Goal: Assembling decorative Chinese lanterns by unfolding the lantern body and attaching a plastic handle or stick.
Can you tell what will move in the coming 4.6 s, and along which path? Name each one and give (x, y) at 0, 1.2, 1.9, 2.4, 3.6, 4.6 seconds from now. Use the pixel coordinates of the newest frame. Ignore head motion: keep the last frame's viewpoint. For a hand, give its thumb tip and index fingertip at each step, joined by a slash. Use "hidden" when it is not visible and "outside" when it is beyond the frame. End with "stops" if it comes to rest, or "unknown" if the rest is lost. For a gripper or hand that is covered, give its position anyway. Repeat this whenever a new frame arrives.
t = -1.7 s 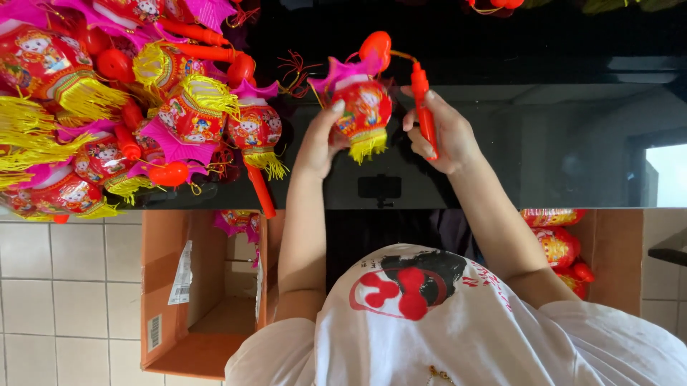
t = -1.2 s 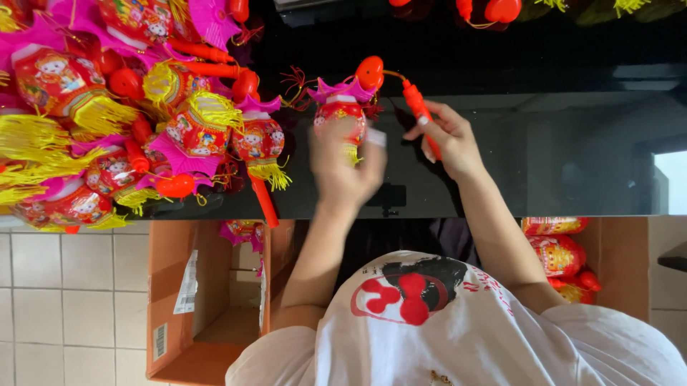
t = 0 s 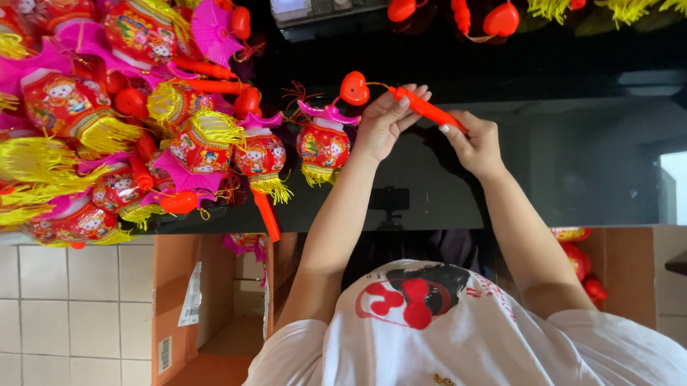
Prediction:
left hand: (406, 98)/(413, 83) (403, 99)/(410, 85) (400, 97)/(409, 85) (401, 96)/(410, 86) (392, 88)/(417, 90) (381, 87)/(394, 88)
right hand: (442, 124)/(441, 115) (444, 127)/(446, 126) (435, 129)/(445, 116) (434, 133)/(443, 119) (411, 85)/(424, 85) (402, 102)/(407, 77)

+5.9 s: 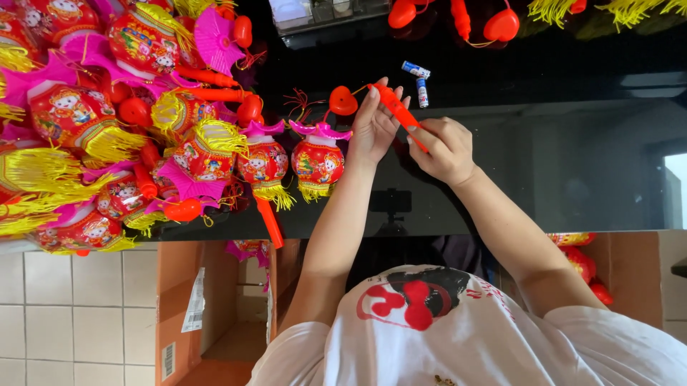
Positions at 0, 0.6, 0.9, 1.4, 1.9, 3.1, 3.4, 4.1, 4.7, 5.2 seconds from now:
red lantern with pink top and handle: (318, 160) (315, 157) (315, 156) (315, 156) (316, 156) (317, 156) (318, 153) (335, 143) (357, 212) (195, 272)
left hand: (373, 89)/(386, 82) (382, 94)/(385, 80) (383, 95)/(386, 79) (385, 96)/(386, 79) (387, 96)/(386, 79) (393, 100)/(388, 83) (396, 103)/(392, 84) (394, 199)/(383, 175) (340, 276)/(293, 208) (192, 290)/(187, 275)
right hand: (409, 134)/(410, 128) (412, 138)/(412, 131) (413, 135)/(423, 127) (411, 136)/(423, 126) (412, 129)/(422, 127) (415, 122)/(425, 120) (407, 120)/(424, 115) (431, 148)/(439, 129) (410, 198)/(385, 155) (173, 259)/(179, 250)

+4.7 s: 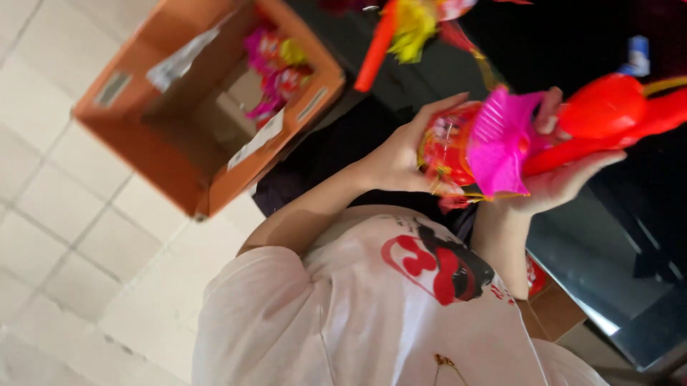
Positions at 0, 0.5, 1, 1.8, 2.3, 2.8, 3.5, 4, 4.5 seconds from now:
red lantern with pink top and handle: (478, 145) (244, 106) (242, 155) (260, 145) (288, 171) stops
red lantern with pink top and handle: hidden hidden hidden hidden hidden hidden (635, 113) (587, 118) (595, 125)
left hand: (454, 193)/(456, 92) (252, 121)/(241, 103) (244, 152)/(238, 160) (263, 143)/(246, 144) (407, 73)/(349, 27) (604, 67)/outside outside (666, 85)/(651, 72) (654, 79)/(641, 84)
right hand: (615, 152)/(603, 94) (256, 72)/(260, 67) (262, 160)/(255, 128) (297, 106)/(293, 75) unknown

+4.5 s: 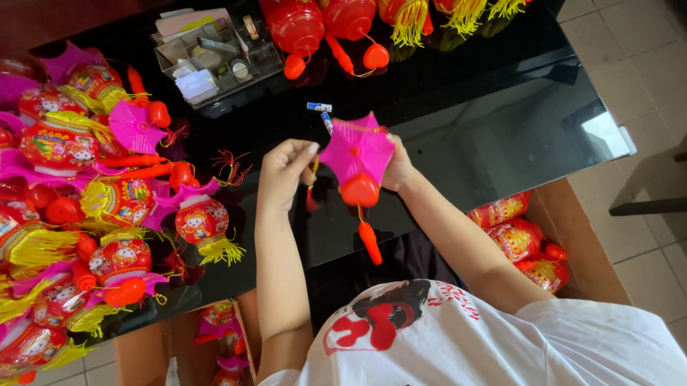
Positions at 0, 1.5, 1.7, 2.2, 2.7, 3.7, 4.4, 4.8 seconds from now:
red lantern with pink top and handle: (357, 155) (325, 153) (298, 149) (295, 141) (291, 138) (330, 147) (329, 154) (333, 165)
left hand: (313, 146)/(317, 148) (344, 152)/(312, 112) (340, 145)/(308, 110) (319, 152)/(291, 129) (317, 157)/(279, 136) (284, 161)/(291, 135) (278, 129)/(279, 128) (307, 149)/(311, 126)
right hand: (380, 132)/(360, 144) (357, 128)/(323, 157) (336, 153)/(327, 169) (326, 192)/(321, 172) (359, 158)/(350, 136) (359, 154)/(354, 134) (361, 158)/(350, 139) (368, 159)/(350, 141)

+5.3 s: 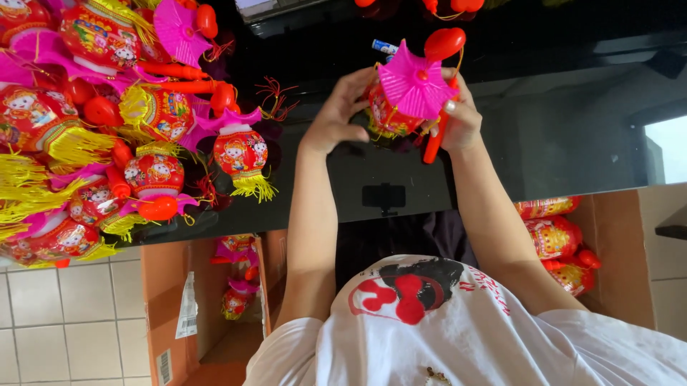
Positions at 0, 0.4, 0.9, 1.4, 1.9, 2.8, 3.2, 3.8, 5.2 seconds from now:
red lantern with pink top and handle: (401, 99) (390, 88) (385, 67) (416, 51) (408, 61) (416, 63) (420, 56) (407, 60) (413, 63)
left hand: (372, 133)/(371, 73) (391, 126)/(378, 70) (400, 113)/(388, 86) (380, 111)/(387, 99) (377, 97)/(377, 86) (379, 106)/(393, 108) (354, 79)/(361, 83) (389, 129)/(406, 107) (370, 101)/(376, 67)
right hand: (443, 105)/(433, 79) (417, 113)/(418, 66) (398, 93)/(395, 58) (424, 76)/(416, 47) (421, 82)/(418, 59) (419, 87)/(415, 58) (422, 90)/(418, 56) (413, 93)/(410, 54) (415, 92)/(414, 42)

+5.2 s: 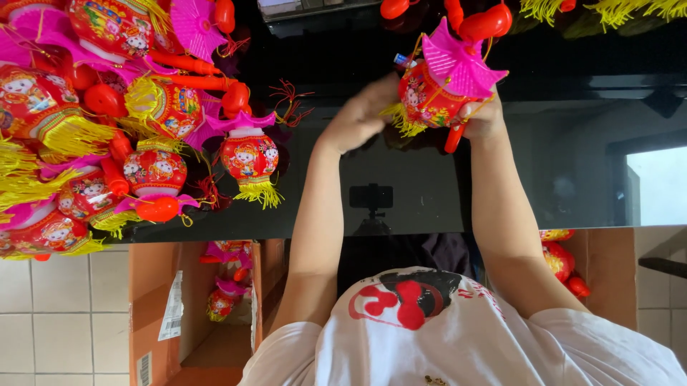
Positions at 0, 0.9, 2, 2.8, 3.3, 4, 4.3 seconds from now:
red lantern with pink top and handle: (439, 88) (389, 79) (340, 67) (361, 122) (368, 127) stops
left hand: (391, 120)/(400, 86) (388, 120)/(379, 75) (341, 98)/(342, 65) (349, 151)/(372, 97) (353, 152)/(377, 104) (352, 151)/(381, 104) (352, 149)/(377, 100)
right hand: (439, 117)/(443, 67) (445, 84)/(440, 77) (440, 80)/(414, 77) (433, 104)/(407, 102) (430, 111)/(409, 111) (429, 122)/(410, 124) (421, 126)/(405, 125)

